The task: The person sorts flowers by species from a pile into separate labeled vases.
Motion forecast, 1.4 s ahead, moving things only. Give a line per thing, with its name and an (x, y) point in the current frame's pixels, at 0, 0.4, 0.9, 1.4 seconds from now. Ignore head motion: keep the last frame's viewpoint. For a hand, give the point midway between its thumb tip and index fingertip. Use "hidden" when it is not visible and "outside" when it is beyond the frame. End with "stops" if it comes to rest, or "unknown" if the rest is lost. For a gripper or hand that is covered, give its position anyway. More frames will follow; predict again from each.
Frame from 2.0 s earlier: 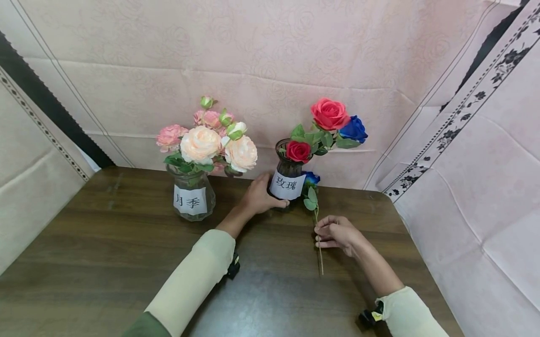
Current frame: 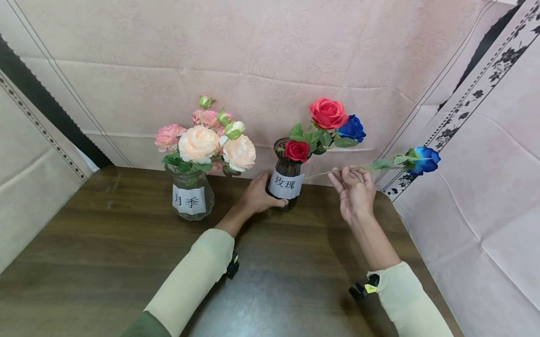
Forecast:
blue gradient rose with long stem: (400, 162) (404, 154) (407, 144) (390, 142)
right hand: (346, 167) (349, 155) (345, 147) (325, 149)

